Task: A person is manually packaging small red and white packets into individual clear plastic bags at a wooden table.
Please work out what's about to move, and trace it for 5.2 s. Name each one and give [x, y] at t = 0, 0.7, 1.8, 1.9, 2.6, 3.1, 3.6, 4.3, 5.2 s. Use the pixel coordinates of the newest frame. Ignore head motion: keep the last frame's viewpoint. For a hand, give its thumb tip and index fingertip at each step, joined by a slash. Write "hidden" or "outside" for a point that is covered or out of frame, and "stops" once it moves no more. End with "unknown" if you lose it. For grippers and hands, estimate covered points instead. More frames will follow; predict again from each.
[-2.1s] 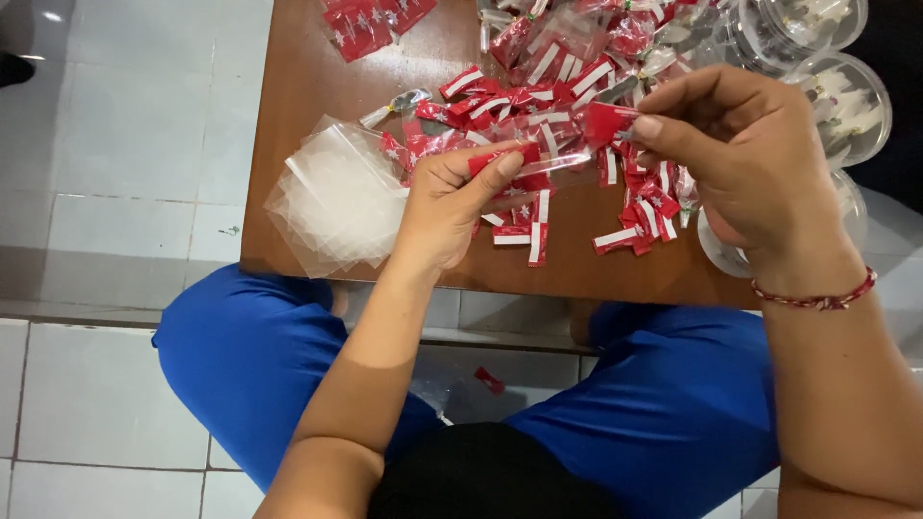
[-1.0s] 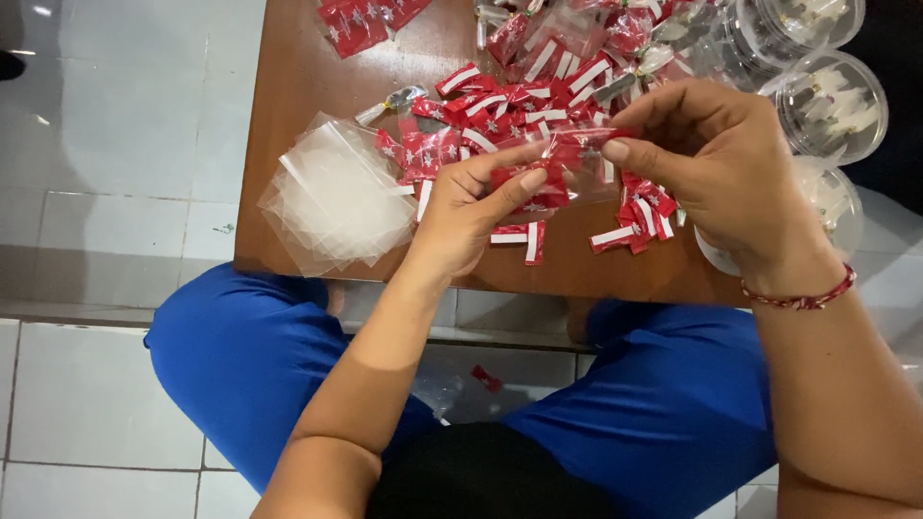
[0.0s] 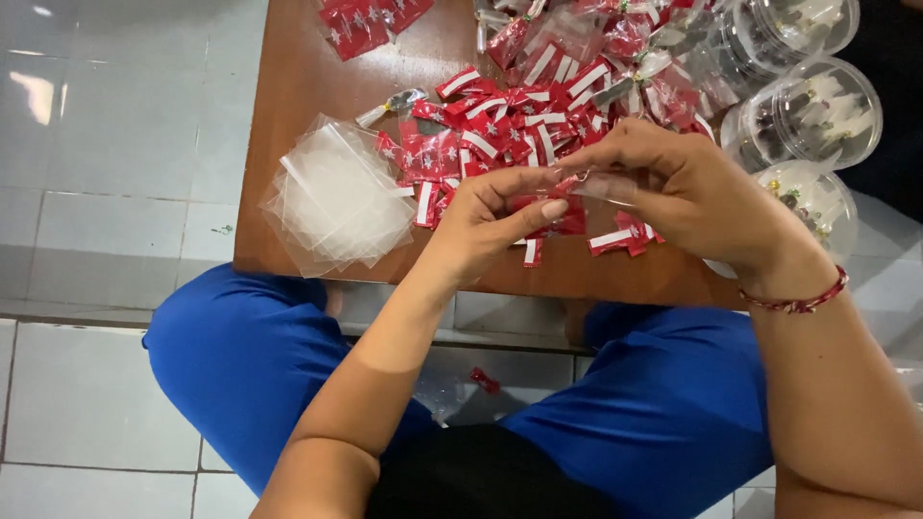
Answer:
left hand: [557, 211]/[567, 180] [560, 204]/[567, 181] [557, 202]/[572, 186] [556, 201]/[569, 189] [552, 195]/[566, 178] [566, 208]/[578, 185] [565, 211]/[583, 189] [565, 217]/[579, 192] [556, 196]/[545, 166]
right hand: [591, 188]/[558, 168] [570, 180]/[570, 176] [574, 192]/[566, 194] [582, 203]/[564, 195] [582, 194]/[598, 172] [570, 190]/[582, 198] [574, 197]/[579, 200] [572, 193]/[579, 206] [572, 189]/[569, 193]

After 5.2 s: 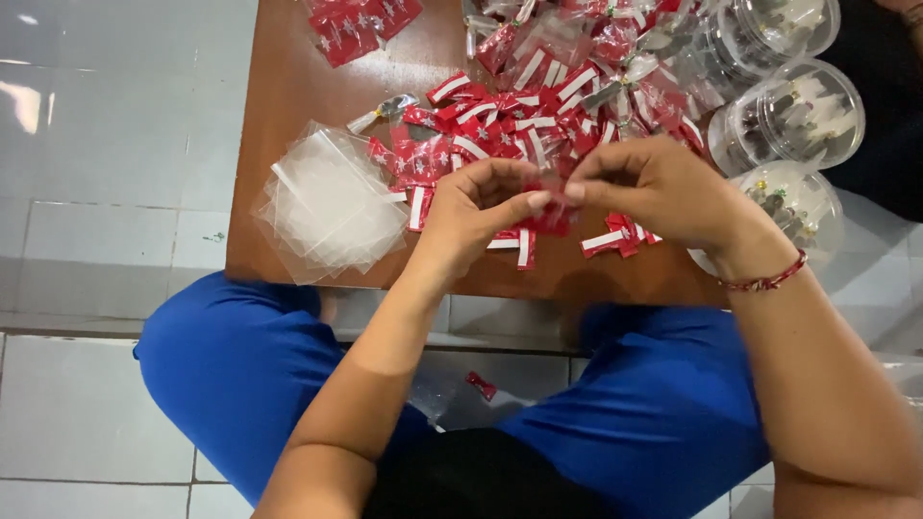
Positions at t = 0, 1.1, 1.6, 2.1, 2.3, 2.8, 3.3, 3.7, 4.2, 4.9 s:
clear plastic bag: [548, 205] [550, 216] [553, 201] [568, 210] [561, 218] [558, 194] [544, 204] [387, 53] [392, 16] [400, 12]
left hand: [549, 199]/[538, 169] [536, 192]/[532, 197] [536, 201]/[535, 169] [549, 229]/[549, 174] [556, 224]/[554, 172] [544, 207]/[536, 160] [537, 193]/[539, 179] [372, 54]/[382, 39] [374, 11]/outside [360, 104]/[335, 76]
right hand: [565, 191]/[561, 196] [581, 203]/[569, 208] [582, 210]/[563, 197] [567, 197]/[570, 199] [558, 201]/[561, 203] [585, 180]/[572, 178] [572, 194]/[557, 168] [580, 232]/[549, 168] [574, 256]/[544, 200] [559, 262]/[537, 212]

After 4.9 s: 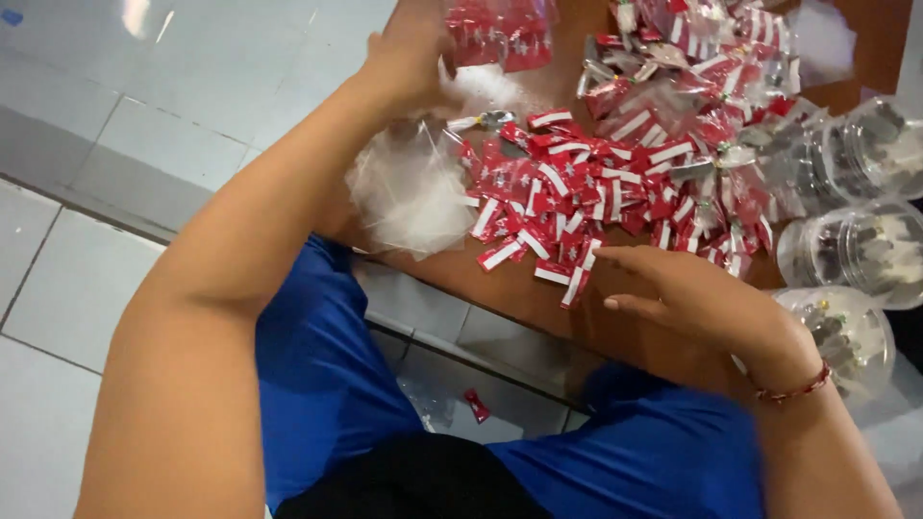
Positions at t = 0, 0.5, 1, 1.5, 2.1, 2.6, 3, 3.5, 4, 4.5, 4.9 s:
clear plastic bag: hidden hidden [395, 150] [389, 119] [467, 75] [633, 243] [611, 282] [582, 203] [593, 201] [614, 219] [621, 207]
red and white packet: [590, 255] [590, 255] [590, 255] [590, 255] [590, 255] [590, 255] [590, 255] [590, 255] [593, 253] [631, 226] [711, 196]
left hand: [459, 105]/[444, 74] [391, 162]/[369, 136] [388, 120]/[365, 121] [369, 94]/[370, 100] [455, 79]/[474, 77] [642, 256]/[653, 213] [617, 261]/[630, 260] [567, 198]/[576, 191] [584, 200]/[580, 185] [601, 229]/[608, 210] [600, 224]/[610, 212]
right hand: [610, 304]/[598, 251] [617, 305]/[603, 255] [626, 300]/[612, 246] [632, 296]/[618, 244] [634, 273]/[631, 218] [652, 270]/[639, 268] [638, 269]/[620, 275] [651, 239]/[636, 216] [608, 262]/[588, 248] [635, 240]/[635, 238] [738, 196]/[713, 184]

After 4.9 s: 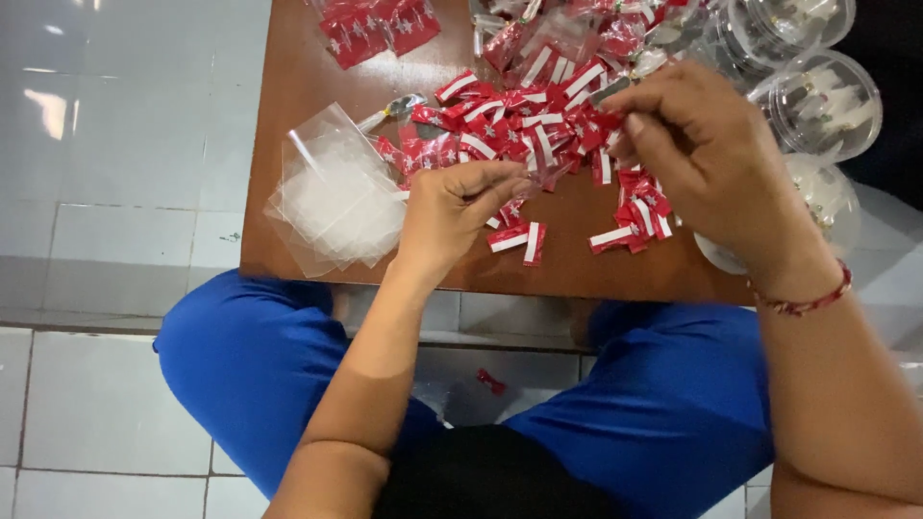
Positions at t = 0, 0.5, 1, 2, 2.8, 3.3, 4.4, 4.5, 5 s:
clear plastic bag: [535, 161] [538, 164] [541, 176] [551, 196] [548, 158] [544, 155] [563, 185] [565, 185] [567, 206]
red and white packet: [606, 127] [577, 152] [568, 165] hidden [612, 157] [569, 174] [576, 202] [576, 205] [563, 224]
left hand: [519, 184]/[527, 169] [521, 186]/[530, 173] [528, 195]/[531, 190] [545, 203]/[550, 192] [542, 184]/[544, 151] [543, 183]/[542, 163] [550, 205]/[557, 189] [552, 207]/[559, 191] [559, 219]/[568, 197]
right hand: [631, 119]/[606, 114] [591, 151]/[587, 136] [588, 158]/[581, 143] [563, 220]/[571, 197] [570, 173]/[575, 150] [575, 173]/[578, 154] [591, 203]/[589, 172] [590, 205]/[587, 168] [584, 232]/[578, 212]

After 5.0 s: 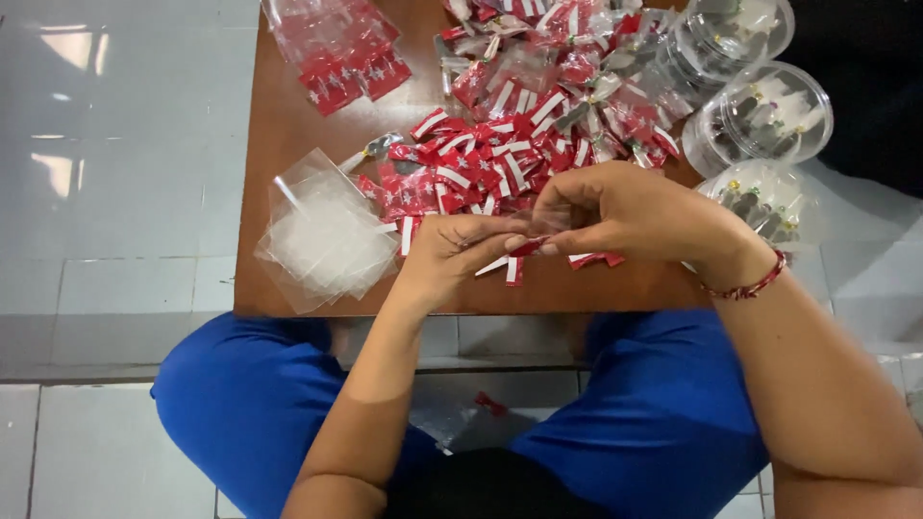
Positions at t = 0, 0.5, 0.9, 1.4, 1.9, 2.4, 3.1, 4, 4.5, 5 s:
clear plastic bag: [531, 229] [532, 231] [546, 224] [538, 221] [528, 218] [526, 218] [536, 207] [532, 218] [470, 158] [478, 160]
red and white packet: [526, 247] [524, 243] [522, 240] [520, 236] [522, 232] [525, 234] [527, 224] [531, 226] [479, 185] [485, 191]
left hand: [525, 242]/[531, 220] [527, 238]/[537, 221] [533, 235]/[539, 214] [523, 225]/[531, 211] [526, 247]/[536, 221] [529, 244]/[536, 223] [512, 218]/[530, 205] [526, 238]/[537, 217] [467, 197]/[471, 176] [473, 199]/[472, 176]
right hand: [549, 253]/[542, 234] [538, 253]/[550, 242] [540, 245]/[549, 231] [531, 232]/[541, 236] [545, 234]/[541, 217] [532, 232]/[533, 229] [540, 220]/[530, 205] [537, 231]/[533, 221] [572, 178]/[565, 172] [507, 217]/[516, 204]

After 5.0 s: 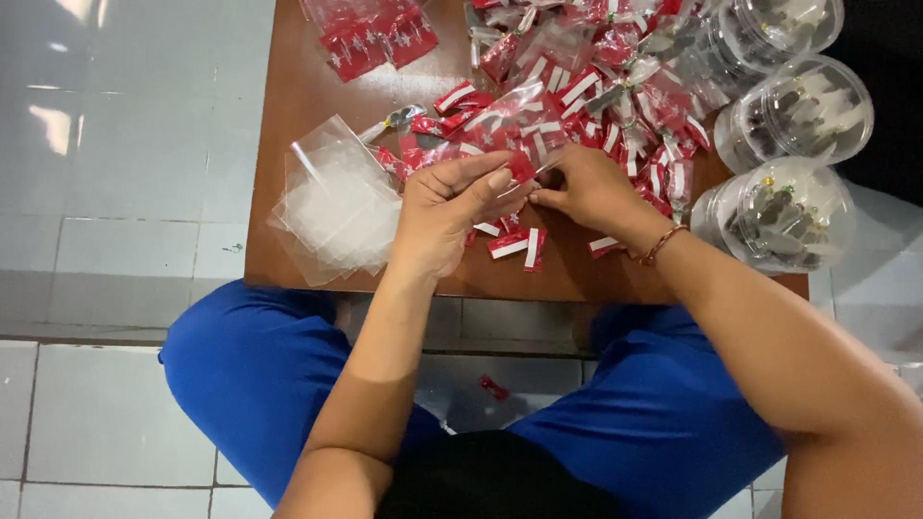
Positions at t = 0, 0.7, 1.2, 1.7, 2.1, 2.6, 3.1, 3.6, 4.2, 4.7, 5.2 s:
clear plastic bag: [515, 134] [544, 150] [547, 155] [572, 179] [574, 183] [576, 190] [575, 194] [566, 192] [550, 189] stops
red and white packet: [519, 167] [536, 179] [535, 181] [549, 205] [558, 207] [539, 200] [527, 205] [525, 196] [503, 189] stops
red and white packet: [545, 182] [616, 110] [582, 143] [572, 162] [547, 180] [561, 190] [551, 197] [556, 194] [536, 182] [537, 186] [530, 180]
red and white packet: hidden hidden hidden hidden hidden hidden hidden hidden hidden [598, 162] [605, 142]
left hand: [507, 175]/[506, 151] [520, 187]/[529, 163] [522, 188]/[532, 165] [540, 208]/[546, 178] [547, 213]/[557, 192] [556, 220]/[568, 199] [557, 219]/[566, 195] [552, 210]/[561, 190] [537, 198]/[538, 174] stops
right hand: [530, 199]/[540, 185] [631, 118]/[631, 103] [602, 152]/[607, 141] [596, 162]/[601, 148] [586, 168]/[571, 146] [571, 199]/[583, 185] [561, 203]/[569, 196] [580, 186]/[572, 189] [578, 194]/[600, 171] [593, 185]/[595, 182] [618, 164]/[606, 168]

